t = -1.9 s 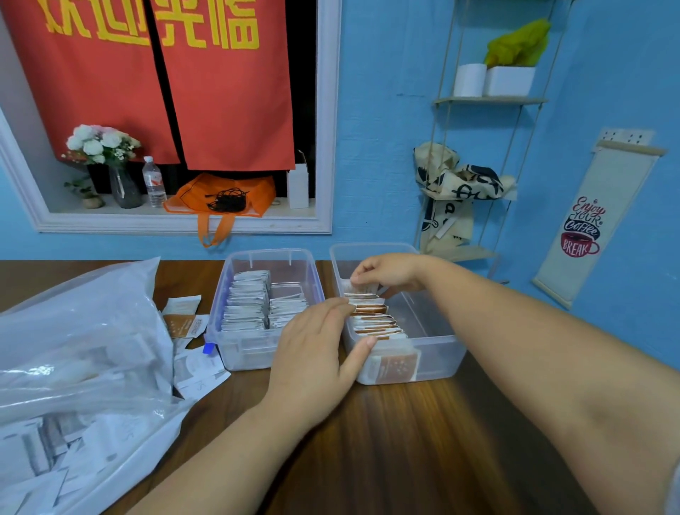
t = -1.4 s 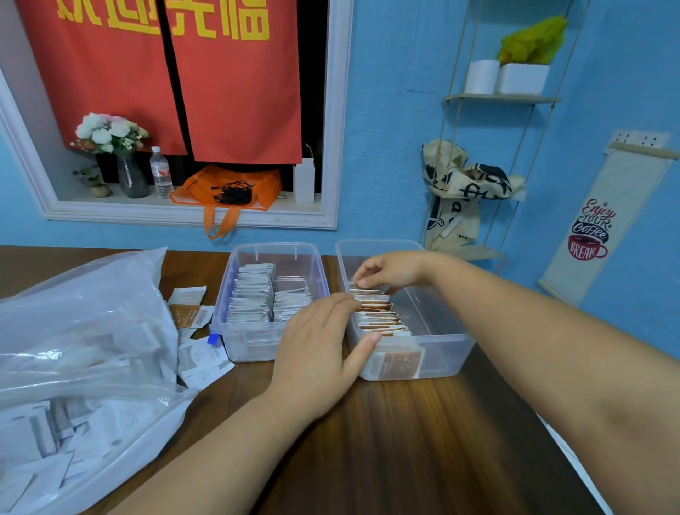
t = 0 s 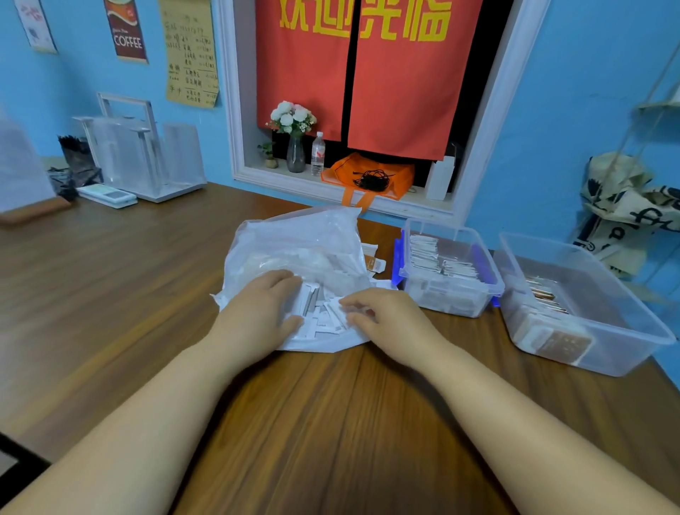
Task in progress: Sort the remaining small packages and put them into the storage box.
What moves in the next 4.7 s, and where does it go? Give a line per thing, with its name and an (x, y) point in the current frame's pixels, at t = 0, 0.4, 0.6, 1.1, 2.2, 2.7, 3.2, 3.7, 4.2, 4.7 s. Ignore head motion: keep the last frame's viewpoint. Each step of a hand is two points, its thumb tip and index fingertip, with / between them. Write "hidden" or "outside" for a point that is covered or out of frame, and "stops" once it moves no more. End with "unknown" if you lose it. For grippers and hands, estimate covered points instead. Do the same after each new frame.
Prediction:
stack of small white sachets: hidden hidden hidden (298, 287) (318, 276) (327, 278) (400, 304) (418, 338) stops
left hand: (304, 309)/(302, 265) (300, 297)/(304, 269) (301, 303)/(303, 299) (288, 283)/(293, 276) (273, 251)/(278, 245) (317, 258)/(328, 265) (396, 298)/(393, 288) (419, 339)/(419, 310) (415, 334)/(415, 296) (412, 329)/(401, 277)
right hand: (347, 310)/(335, 294) (327, 328)/(335, 287) (347, 316)/(342, 301) (364, 294)/(345, 274) (353, 281)/(355, 257) (333, 285)/(348, 255) (400, 315)/(397, 289) (410, 345)/(407, 321) (415, 347)/(408, 316) (416, 339)/(402, 300)

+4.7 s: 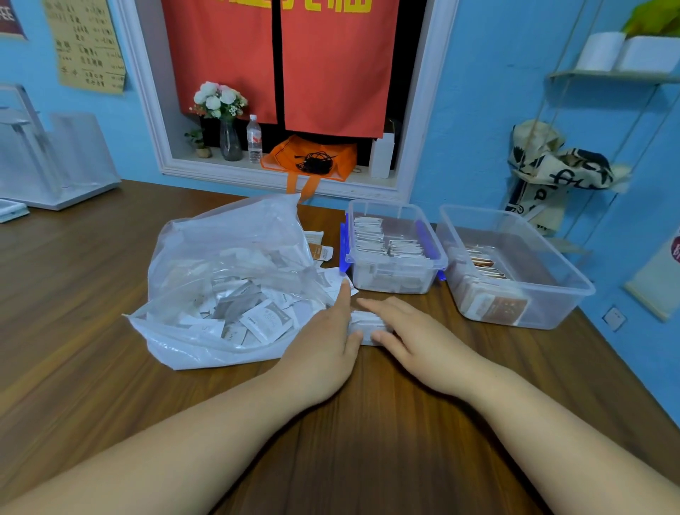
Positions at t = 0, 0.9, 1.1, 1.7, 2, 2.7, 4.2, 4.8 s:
stack of small white sachets: (365, 325) (398, 281) (415, 237) (400, 222) (394, 238) (399, 243) hidden hidden
left hand: (363, 317)/(346, 264) (393, 281)/(390, 258) (410, 240)/(404, 220) (406, 263)/(369, 223) (399, 266)/(369, 221) (400, 264)/(365, 215) (231, 320)/(227, 278) (228, 271)/(221, 287)
right hand: (368, 326)/(350, 289) (390, 287)/(392, 272) (404, 245)/(400, 228) (402, 223)/(397, 211) (394, 238)/(391, 227) (388, 237)/(386, 239) (263, 329)/(256, 294) (285, 316)/(276, 289)

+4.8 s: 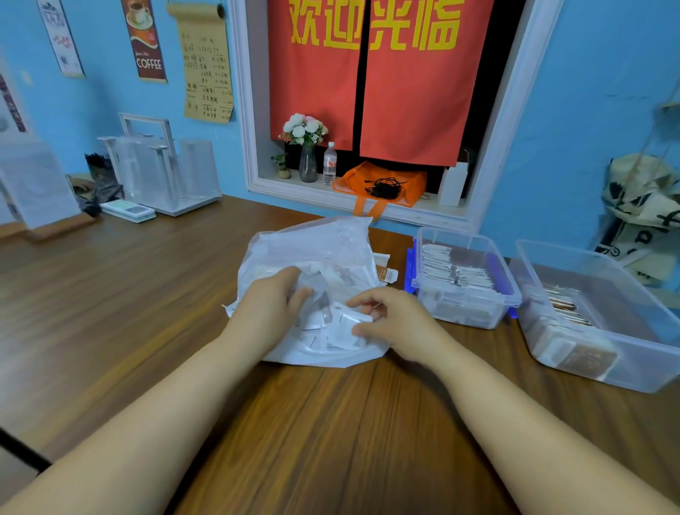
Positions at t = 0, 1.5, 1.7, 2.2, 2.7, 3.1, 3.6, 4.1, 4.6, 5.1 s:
stack of small white sachets: (338, 319) (301, 272) (298, 273) (292, 273) (303, 287) (407, 301) (495, 353) (478, 355) (480, 356) (488, 368)
left hand: (306, 281)/(298, 295) (299, 269)/(297, 256) (295, 270)/(294, 256) (292, 270)/(291, 262) (290, 264)/(288, 256) (388, 272)/(399, 269) (491, 352)/(494, 329) (474, 352)/(460, 318) (477, 351)/(478, 318) (489, 370)/(478, 338)
right hand: (350, 330)/(345, 303) (327, 345)/(318, 300) (332, 334)/(328, 311) (311, 319)/(315, 283) (313, 310)/(321, 291) (407, 313)/(416, 303) (486, 362)/(507, 347) (473, 367)/(473, 334) (475, 356)/(468, 314) (476, 370)/(475, 349)

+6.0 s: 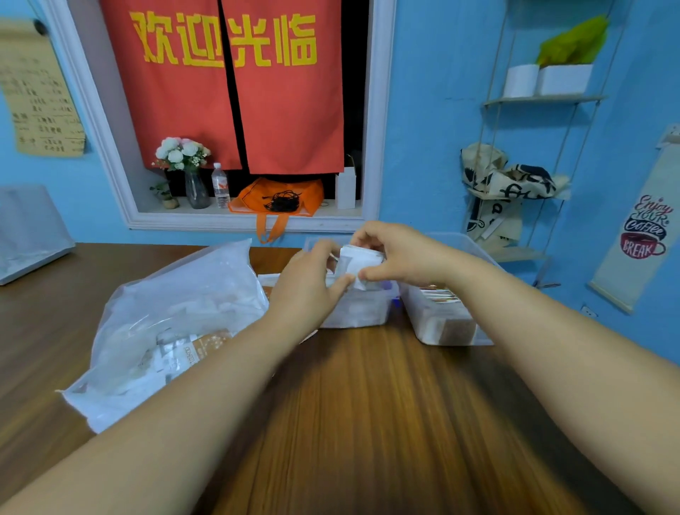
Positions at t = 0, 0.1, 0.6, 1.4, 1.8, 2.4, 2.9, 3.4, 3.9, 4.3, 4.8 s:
stack of small white sachets: (359, 265) (359, 253) (352, 247) (355, 268) (355, 269) hidden hidden hidden hidden hidden hidden
stack of brown and white sachets: (207, 345) (207, 345) (207, 345) (207, 345) (207, 345) (207, 345) (207, 345) (232, 368) (222, 372) (220, 374) (185, 340)
left hand: (352, 270)/(340, 246) (343, 269)/(328, 248) (344, 298)/(313, 261) (345, 298)/(311, 259) (344, 299)/(310, 259) (264, 316)/(266, 321) (193, 375)/(193, 341) (176, 392)/(182, 367) (170, 374)/(176, 381) (215, 376)/(204, 346) (163, 341)/(136, 370)
right hand: (358, 277)/(350, 252) (360, 259)/(349, 236) (360, 249)/(347, 239) (353, 266)/(343, 264) (349, 265)/(341, 264) (280, 293)/(265, 293) (221, 373)/(201, 334) (226, 386)/(211, 344) (222, 366)/(217, 357) (221, 388)/(205, 371) (220, 330)/(211, 328)

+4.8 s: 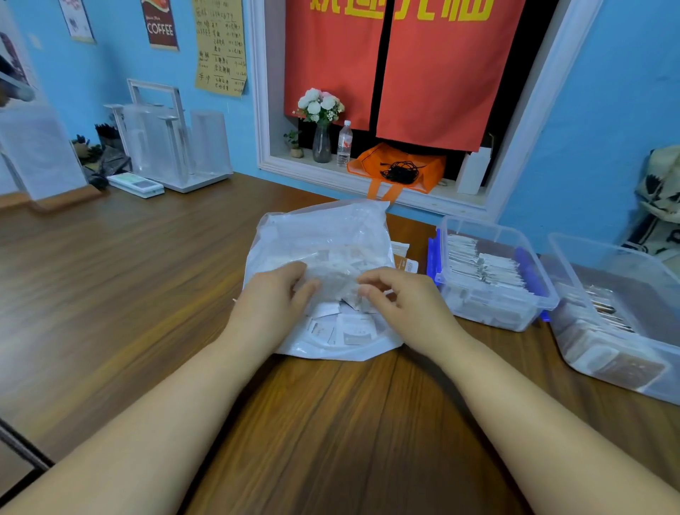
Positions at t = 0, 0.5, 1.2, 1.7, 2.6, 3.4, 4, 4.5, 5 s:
stack of brown and white sachets: (331, 284) (315, 250) (310, 262) (315, 267) (321, 271) (290, 273) (318, 272) (473, 344) (506, 370)
left hand: (312, 277)/(292, 297) (299, 246)/(290, 267) (294, 254)/(286, 273) (302, 261)/(291, 280) (302, 260)/(294, 279) (284, 259)/(274, 266) (295, 251)/(296, 260) (472, 334)/(481, 326) (497, 358)/(498, 342)
right hand: (362, 284)/(352, 279) (343, 312)/(341, 277) (340, 297)/(339, 278) (333, 313)/(339, 292) (364, 279)/(363, 287) (313, 331)/(330, 319) (369, 251)/(362, 245) (499, 323)/(502, 312) (493, 368)/(487, 327)

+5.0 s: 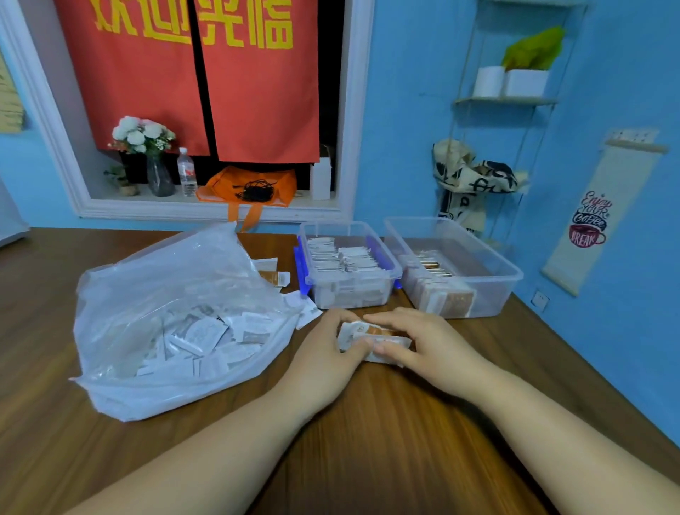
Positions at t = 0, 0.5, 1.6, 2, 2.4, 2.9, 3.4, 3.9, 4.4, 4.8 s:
stack of brown and white sachets: (374, 340) (373, 347) (419, 305) (463, 234) (416, 230) (408, 246) (411, 248) (418, 247) stops
left hand: (370, 332)/(367, 319) (362, 325)/(374, 323) (409, 311)/(402, 290) (450, 268)/(429, 244) (446, 281)/(423, 265) (445, 282)/(421, 263) (449, 279)/(423, 256) (449, 276)/(428, 246) (244, 321)/(244, 324) (214, 363)/(217, 339)
right hand: (370, 343)/(356, 309) (369, 338)/(371, 333) (412, 320)/(409, 301) (457, 248)/(452, 233) (415, 237)/(410, 226) (400, 249)/(398, 250) (401, 247)/(398, 246) (408, 231)/(399, 227) (293, 320)/(276, 322) (262, 346)/(246, 341)

